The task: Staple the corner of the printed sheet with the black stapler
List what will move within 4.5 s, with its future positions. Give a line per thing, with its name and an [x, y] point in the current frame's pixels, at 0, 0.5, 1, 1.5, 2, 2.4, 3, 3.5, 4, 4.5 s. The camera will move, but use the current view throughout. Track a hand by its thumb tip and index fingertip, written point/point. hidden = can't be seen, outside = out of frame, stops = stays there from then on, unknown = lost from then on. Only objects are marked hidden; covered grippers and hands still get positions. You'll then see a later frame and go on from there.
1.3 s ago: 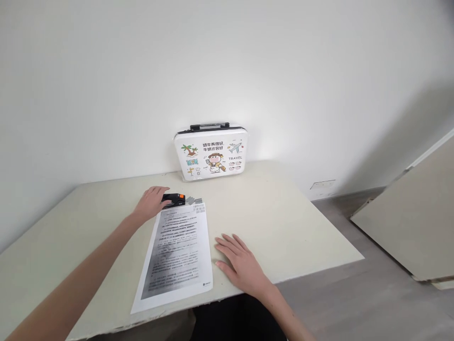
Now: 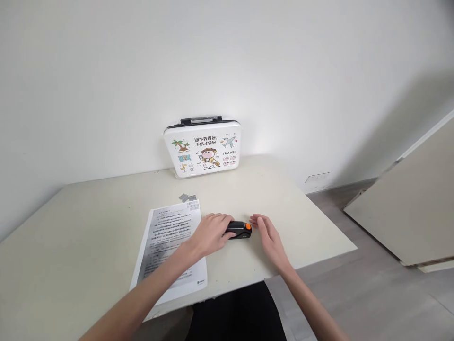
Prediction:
black stapler with orange button: [236, 229] [248, 232] stops
left hand: [234, 233]/[233, 227] [247, 239]/[246, 224] [234, 246]/[234, 226] [232, 244]/[234, 231] [237, 237]/[235, 234] [223, 239]/[224, 236] [190, 198]/[189, 195] [198, 196]/[198, 195] stops

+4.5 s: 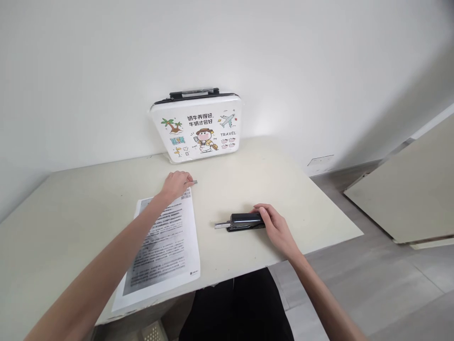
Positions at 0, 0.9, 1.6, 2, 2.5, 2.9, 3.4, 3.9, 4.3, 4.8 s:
silver strip of staples: [193, 182] hidden hidden [188, 180] [212, 209] [223, 225] [228, 223] [228, 224] [227, 224] [226, 227]
left hand: [193, 182]/[192, 183] [192, 180]/[194, 181] [192, 182]/[192, 183] [190, 183]/[188, 180] [217, 212]/[216, 210] [223, 225]/[227, 224] [225, 223]/[228, 226] [225, 222]/[228, 225] [227, 223]/[228, 226] [217, 232]/[218, 232]

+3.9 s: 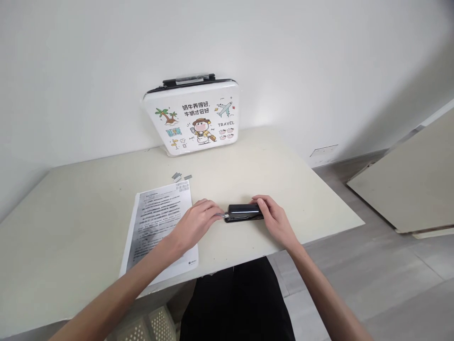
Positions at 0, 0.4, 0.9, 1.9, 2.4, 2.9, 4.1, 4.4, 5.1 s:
black stapler with orange button: [245, 212] [245, 212] [244, 213] [245, 218] [242, 221] stops
printed sheet of paper: [160, 232] [160, 232] [160, 232] [160, 232] [159, 238] [174, 273] [189, 284] [197, 283] [197, 285]
left hand: [221, 214]/[224, 216] [223, 215]/[225, 218] [213, 224]/[215, 224] [226, 224]/[224, 214] [158, 194]/[154, 192] [184, 210]/[183, 208] [193, 220]/[191, 219] [197, 222]/[195, 218] [217, 248]/[222, 233]
right hand: [260, 199]/[253, 201] [260, 200]/[253, 201] [258, 201]/[250, 202] [245, 220]/[244, 209] [244, 222]/[243, 211] [243, 223]/[243, 213] [243, 222]/[244, 213] [243, 223]/[243, 214] [242, 206]/[241, 209]

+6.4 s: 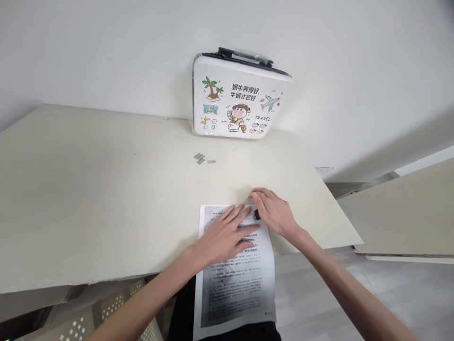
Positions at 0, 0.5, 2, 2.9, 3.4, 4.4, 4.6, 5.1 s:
black stapler with orange button: [261, 214] [263, 214] [271, 215] [314, 202] [320, 205] [238, 192] stops
printed sheet of paper: [236, 266] [236, 267] [215, 260] [260, 218] [290, 196] [297, 194] stops
left hand: [255, 246]/[262, 229] [255, 246]/[261, 228] [230, 233]/[238, 220] [249, 210]/[253, 190] [278, 193]/[276, 178] [207, 180]/[210, 180] [207, 180]/[209, 179] [187, 169]/[194, 172]
right hand: [256, 195]/[249, 201] [260, 193]/[250, 200] [272, 220]/[271, 211] [310, 207]/[310, 204] [316, 208]/[312, 204] [237, 195]/[235, 187] [255, 186]/[244, 184] [242, 194]/[240, 188]

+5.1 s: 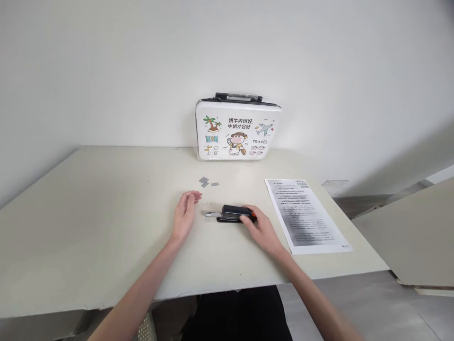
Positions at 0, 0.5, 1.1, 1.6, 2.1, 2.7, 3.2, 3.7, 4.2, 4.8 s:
black stapler with orange button: [236, 214] [223, 220] [254, 226] [270, 232] [265, 230] [197, 198] [203, 194] [204, 191] [198, 180] [193, 182]
silver strip of staples: hidden hidden [194, 207] hidden hidden [193, 244] [235, 235] [288, 221] [332, 208] [332, 208]
left hand: [193, 194]/[200, 196] [197, 196]/[210, 200] [199, 199]/[201, 201] [234, 234]/[231, 213] [247, 245]/[244, 225] [194, 231]/[201, 229] [237, 221]/[252, 227] [203, 195]/[194, 177] [198, 185]/[195, 173] [172, 229]/[161, 209]
right hand: [245, 215]/[243, 209] [233, 225]/[222, 228] [260, 232]/[258, 225] [267, 238]/[270, 231] [261, 234]/[264, 229] [206, 210]/[208, 196] [242, 244]/[239, 233] [335, 210]/[334, 206] [341, 215]/[341, 205] [318, 239]/[316, 219]

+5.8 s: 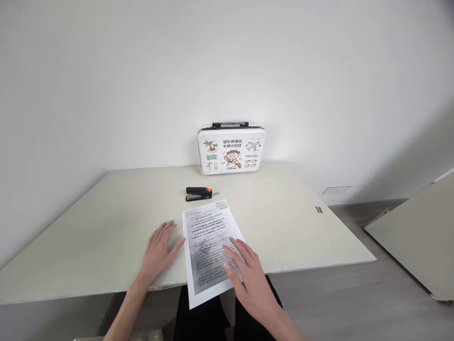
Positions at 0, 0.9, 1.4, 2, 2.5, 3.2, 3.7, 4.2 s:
black stapler with orange button: [199, 193] [199, 193] [199, 193] [199, 193] [197, 193] [229, 203] [262, 232] [259, 232]
printed sheet of paper: [214, 248] [199, 242] [192, 238] stops
left hand: [181, 239]/[176, 226] [182, 240]/[181, 224] [176, 234]/[173, 221] [193, 197]/[193, 187] [196, 191]/[196, 190] [225, 202]/[226, 198] [259, 235]/[260, 228] [250, 239]/[246, 234]
right hand: [227, 269]/[222, 247] [269, 233]/[264, 232] [270, 232]/[264, 232] [270, 232]/[264, 234] [269, 234]/[263, 236] [270, 232]/[267, 236] [278, 223]/[272, 226] [276, 225]/[270, 224]

